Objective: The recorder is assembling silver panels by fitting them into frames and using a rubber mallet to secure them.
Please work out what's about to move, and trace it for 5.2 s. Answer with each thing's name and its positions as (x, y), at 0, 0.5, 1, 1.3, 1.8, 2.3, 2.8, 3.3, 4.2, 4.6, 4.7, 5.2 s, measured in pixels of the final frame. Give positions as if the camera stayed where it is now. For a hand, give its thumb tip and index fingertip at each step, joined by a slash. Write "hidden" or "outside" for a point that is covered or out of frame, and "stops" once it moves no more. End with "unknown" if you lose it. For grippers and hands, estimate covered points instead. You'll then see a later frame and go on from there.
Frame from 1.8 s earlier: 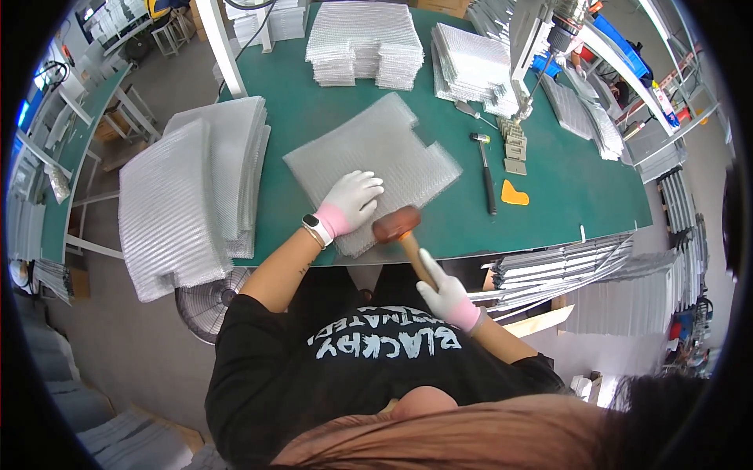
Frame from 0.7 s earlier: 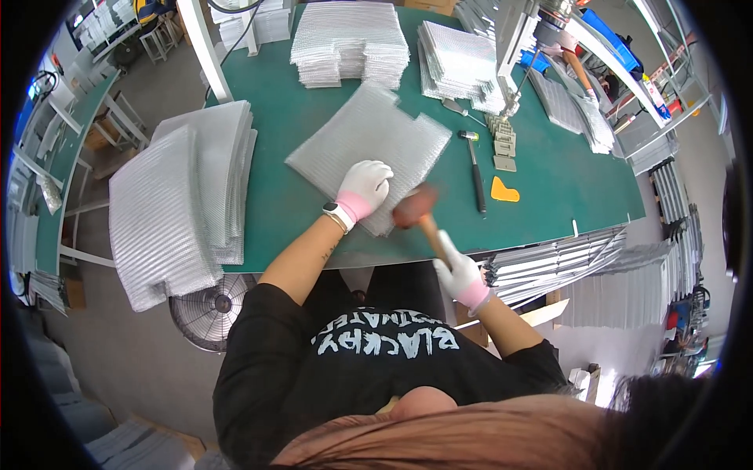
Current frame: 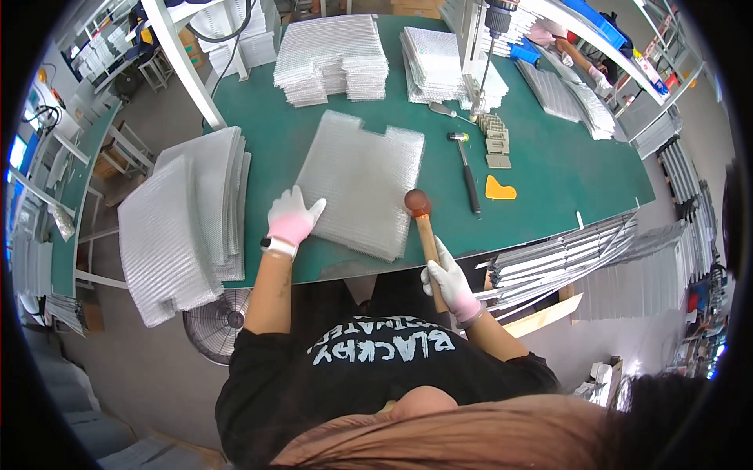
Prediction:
rubber mallet with wooden handle: (424, 224) (421, 164) (473, 162) (509, 166) (442, 188) (461, 156) (446, 197) (429, 218) (474, 230) (443, 244) (420, 251) (437, 243)
notched silver mesh panel: (359, 188) (350, 196) (351, 197) (350, 188) (343, 191) (347, 189) stops
left hand: (322, 200)/(296, 192) (340, 277)/(332, 258) (418, 188)/(420, 171) (407, 180)/(413, 163) (407, 182)/(411, 165) (407, 181)/(413, 164) (405, 184)/(406, 170) (396, 201)/(402, 182) (386, 216)/(392, 198) stops
right hand: (430, 262)/(435, 238) (433, 189)/(430, 171) (498, 207)/(498, 174) (503, 197)/(513, 167) (478, 206)/(470, 183) (481, 192)/(479, 165) (477, 211)/(477, 182) (462, 248)/(457, 217) (470, 257)/(475, 223) (448, 279)/(447, 248) (451, 279)/(446, 250) (443, 283)/(445, 250)

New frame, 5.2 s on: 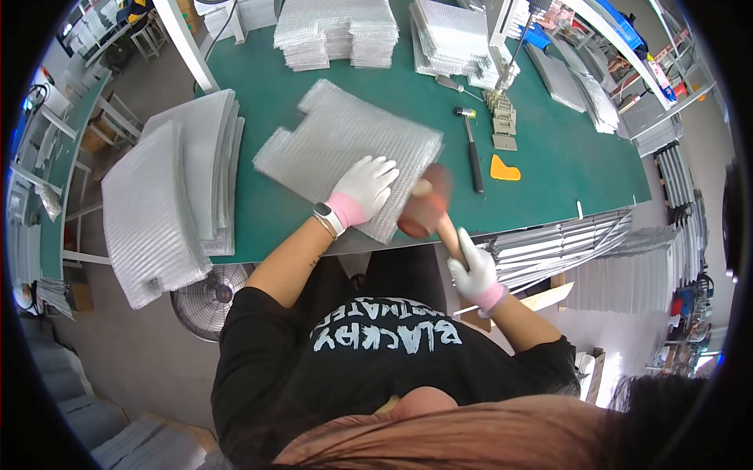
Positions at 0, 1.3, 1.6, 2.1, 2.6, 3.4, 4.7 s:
rubber mallet with wooden handle: (441, 221) (444, 183) stops
notched silver mesh panel: (349, 156) (349, 237) (347, 234) (342, 232) (351, 239) (335, 214) (132, 224)
left hand: (386, 190)/(394, 170) (261, 256)/(266, 255) (297, 280)/(295, 258) (272, 256)/(275, 233) (261, 224)/(285, 206) (301, 284)/(297, 264) (125, 259)/(121, 249)
right hand: (443, 262)/(448, 229) (444, 239)/(426, 249) (413, 257)/(404, 239) (407, 219)/(389, 203) (398, 149)/(383, 136) (413, 255)/(409, 234) (173, 232)/(175, 227)

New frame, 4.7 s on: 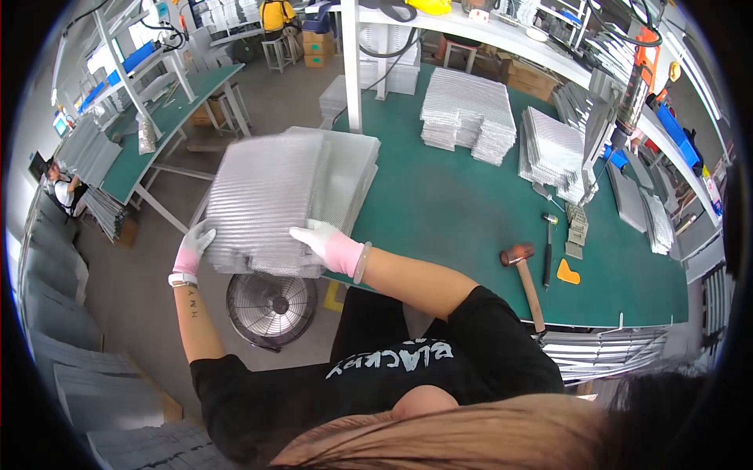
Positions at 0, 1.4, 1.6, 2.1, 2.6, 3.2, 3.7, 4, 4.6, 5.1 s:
notched silver mesh panel: (469, 96) (469, 96) (469, 96) (465, 87) (455, 78) (460, 76) (506, 91) (497, 134) (433, 242) (438, 236)
left hand: (211, 231)/(207, 221) (423, 177)/(415, 159) (424, 109)/(404, 97) (416, 96)/(407, 96) (399, 92)/(405, 83) (457, 123)/(452, 111) (449, 122)/(441, 117) (426, 121)/(428, 118) (377, 259)/(366, 240) (392, 217)/(396, 185)
right hand: (286, 232)/(283, 229) (496, 117)/(500, 126) (490, 113)/(495, 121) (494, 94)/(505, 99) (504, 86)/(500, 89) (502, 86)/(498, 77) (563, 118)/(555, 103) (552, 183)/(548, 170) (468, 291)/(477, 269) (525, 306)/(534, 285)

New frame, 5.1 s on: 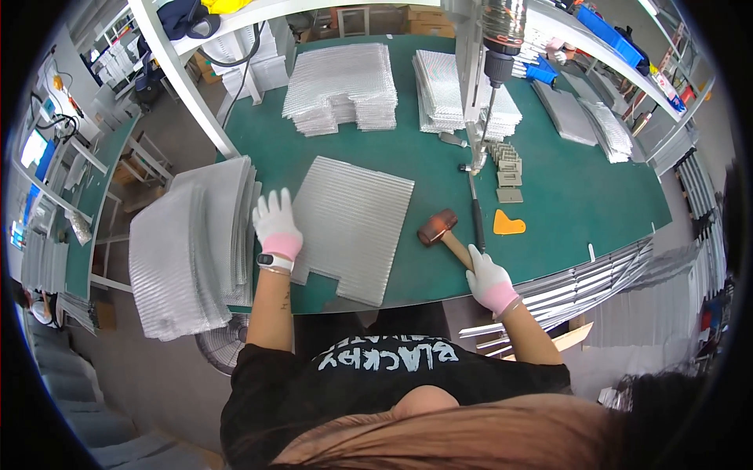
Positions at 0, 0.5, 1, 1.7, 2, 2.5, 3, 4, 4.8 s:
rubber mallet with wooden handle: (452, 243) (435, 196) (447, 162) (456, 190) (427, 230) (427, 265) (417, 264) (484, 249) (475, 203)
left hand: (297, 224)/(290, 190) (394, 201)/(399, 181) (394, 202)/(397, 184) (387, 221)/(390, 206) (387, 223)/(390, 205) (381, 244)/(384, 224) (376, 257)/(382, 243) (396, 302)/(415, 270) (416, 213)/(421, 195)
right hand: (471, 274)/(476, 247) (468, 206)/(458, 185) (471, 197)/(463, 173) (468, 230)/(463, 203) (452, 258)/(442, 234) (452, 284)/(445, 256) (452, 292)/(442, 263) (486, 286)/(496, 259) (479, 249)/(480, 218)

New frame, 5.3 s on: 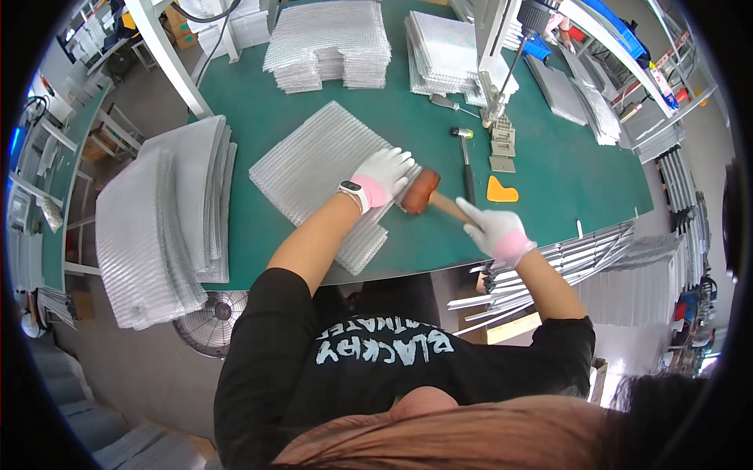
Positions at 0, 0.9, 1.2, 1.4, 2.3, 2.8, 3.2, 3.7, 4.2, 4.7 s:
rubber mallet with wooden handle: (439, 201) (467, 201) (454, 203) (425, 211) (497, 214) (480, 206) (436, 207) (414, 247) (436, 240) (410, 253)
notched silver mesh panel: (337, 179) (344, 177) (343, 177) (338, 179) (341, 177) (346, 167) stops
left hand: (405, 178)/(411, 159) (411, 178)/(416, 160) (408, 178)/(414, 161) (403, 178)/(409, 161) (415, 195)/(425, 180) (418, 180)/(424, 155) (377, 205)/(380, 180) (380, 204)/(382, 178) stops
right hand: (472, 227)/(465, 196) (471, 235)/(474, 205) (459, 242)/(466, 209) (456, 243)/(453, 210) (493, 253)/(494, 233) (487, 253)/(496, 224) (463, 252)/(465, 219) (456, 273)/(451, 242) (445, 277)/(446, 247) (448, 286)/(438, 256)

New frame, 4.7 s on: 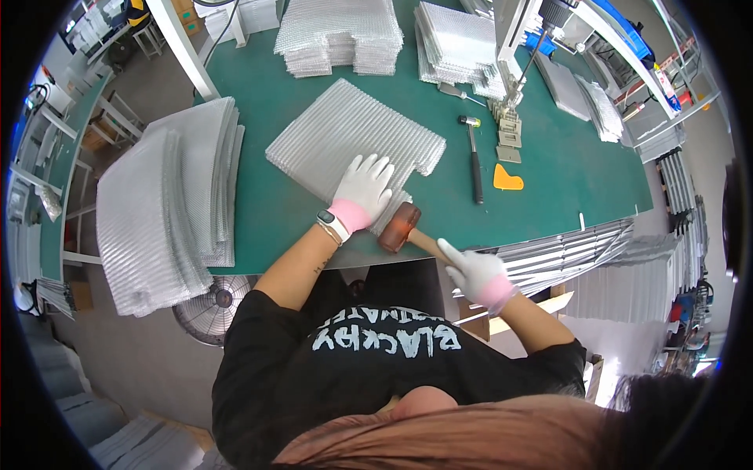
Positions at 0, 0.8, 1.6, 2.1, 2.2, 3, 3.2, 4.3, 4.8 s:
rubber mallet with wooden handle: (418, 239) (433, 229) (430, 202) (420, 201) (432, 207) (472, 203) (468, 212) (444, 180) (444, 149)
notched silver mesh panel: (354, 152) (359, 150) (346, 154) (358, 150) (353, 153) (338, 146) (336, 146) (344, 141) (338, 146)
left hand: (391, 192)/(392, 165) (394, 213)/(406, 190) (387, 205)/(399, 184) (394, 200)/(405, 180) (390, 206)/(402, 185) (429, 156)/(417, 129) (420, 159)/(419, 139) (395, 151)/(406, 137) (379, 155)/(387, 144)
right hand: (454, 272)/(445, 242) (408, 234)/(411, 229) (406, 192)/(409, 201) (395, 198)/(402, 203) (414, 197)/(418, 205) (483, 194)/(485, 194) (511, 231)/(511, 223) (461, 221)/(463, 192) (468, 217)/(471, 181)

